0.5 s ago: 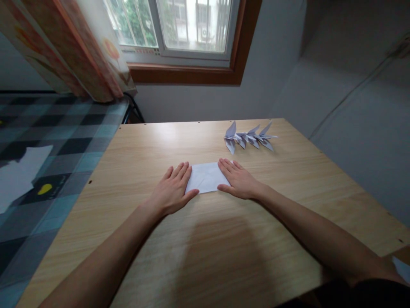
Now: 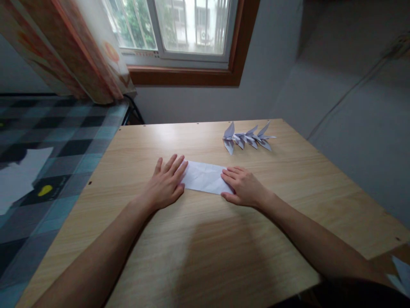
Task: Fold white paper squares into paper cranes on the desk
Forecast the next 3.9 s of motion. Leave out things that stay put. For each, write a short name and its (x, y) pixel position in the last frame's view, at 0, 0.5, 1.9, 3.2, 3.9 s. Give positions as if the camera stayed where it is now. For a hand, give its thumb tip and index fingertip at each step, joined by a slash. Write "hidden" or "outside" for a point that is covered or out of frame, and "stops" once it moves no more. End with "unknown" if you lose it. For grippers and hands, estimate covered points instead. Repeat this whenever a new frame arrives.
white paper square: (204, 177) (196, 178) (191, 172) (190, 163) (204, 185)
right hand: (221, 195)/(220, 178) (219, 202)/(213, 183) (222, 179)/(216, 171) (216, 192)/(210, 189) (219, 197)/(215, 192)

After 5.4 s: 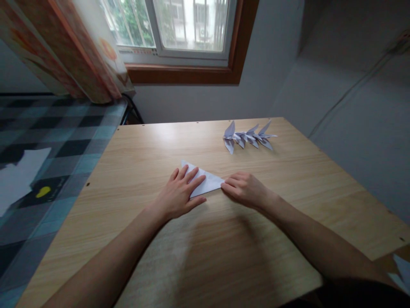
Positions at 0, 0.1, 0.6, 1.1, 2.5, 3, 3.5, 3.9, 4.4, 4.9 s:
white paper square: (200, 181) (200, 180) (209, 175) (208, 183) (203, 178) (201, 177) (207, 178) stops
left hand: (204, 198)/(205, 177) (204, 198)/(204, 179) (196, 176)/(193, 185) (200, 178)/(192, 190) (215, 195)/(202, 157) (214, 196)/(202, 156) (213, 196)/(202, 158) (200, 181)/(200, 159) (197, 186)/(203, 183) (197, 187)/(201, 184)
right hand: (225, 187)/(227, 191) (225, 185)/(223, 187) (221, 194)/(217, 166) (212, 186)/(213, 187) (198, 176)/(203, 175) (202, 176)/(204, 167) (208, 182)/(204, 166) (214, 172)/(206, 165) (212, 181)/(206, 174) (202, 197)/(202, 166)

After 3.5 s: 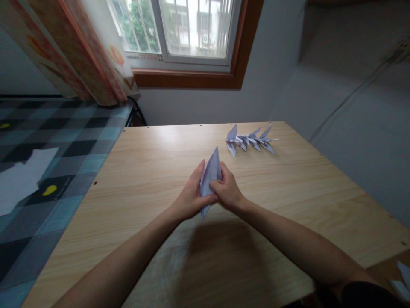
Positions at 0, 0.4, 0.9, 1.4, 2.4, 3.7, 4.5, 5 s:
left hand: (216, 196)/(206, 160) (204, 181)/(204, 160) (200, 187)/(206, 184) (200, 188)/(204, 185) (206, 193)/(202, 189) (197, 182)/(197, 186) (207, 191)/(206, 186) (201, 190)/(206, 180)
right hand: (211, 183)/(208, 168) (217, 173)/(209, 166) (215, 183)/(210, 176) (205, 198)/(205, 167) (216, 190)/(217, 188) (218, 182)/(215, 183) (215, 199)/(218, 202) (229, 176)/(220, 175)

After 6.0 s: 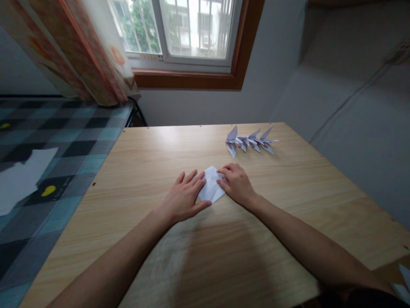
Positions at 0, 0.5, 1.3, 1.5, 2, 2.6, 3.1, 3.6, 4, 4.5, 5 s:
left hand: (210, 203)/(207, 184) (210, 205)/(206, 184) (211, 203)/(207, 183) (212, 206)/(207, 174) (211, 205)/(204, 167) (209, 200)/(202, 192) (205, 191)/(201, 192) (200, 187)/(199, 190) (208, 193)/(196, 194) (196, 188)/(195, 192) (203, 189)/(199, 194)
right hand: (218, 179)/(217, 174) (214, 198)/(207, 200) (218, 188)/(219, 188) (215, 197)/(222, 194) (214, 200)/(222, 195) (216, 195)/(218, 181) (216, 193)/(216, 178) (215, 202)/(215, 192) (220, 186)/(216, 188) (216, 191)/(217, 193) (204, 203)/(204, 194)

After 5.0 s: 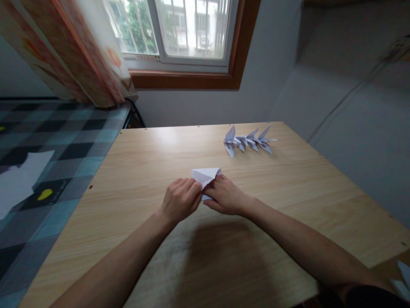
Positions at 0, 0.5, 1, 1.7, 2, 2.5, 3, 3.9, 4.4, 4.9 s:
left hand: (202, 190)/(197, 195) (203, 191)/(202, 187) (197, 190)/(195, 187) (198, 190)/(196, 193) (201, 190)/(198, 193) (199, 190)/(197, 192) (201, 191)/(196, 194) (199, 195)/(216, 187) (187, 181)/(187, 188) (198, 186)/(188, 187)
right hand: (203, 204)/(203, 194) (204, 203)/(202, 193) (208, 196)/(209, 191) (203, 190)/(200, 185) (204, 188)/(200, 185) (205, 196)/(204, 187) (212, 192)/(216, 192) (212, 193)/(211, 195) (212, 195)/(212, 197) (212, 191)/(216, 194)

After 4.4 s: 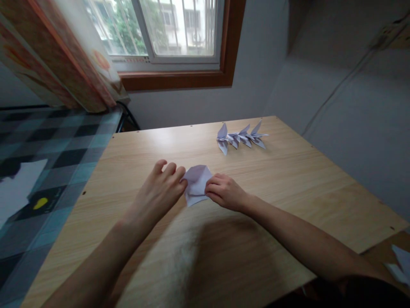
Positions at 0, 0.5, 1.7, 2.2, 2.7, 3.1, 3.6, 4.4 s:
white paper square: (197, 184) (197, 184) (199, 179) (200, 180) (196, 182) (198, 181) (199, 178) (203, 173)
left hand: (179, 182)/(180, 189) (191, 186)/(181, 188) (192, 194)/(192, 159) (189, 190)/(199, 184) (184, 186)/(184, 187) (190, 181)/(186, 181) (187, 182)/(187, 184) (193, 167)/(209, 153)

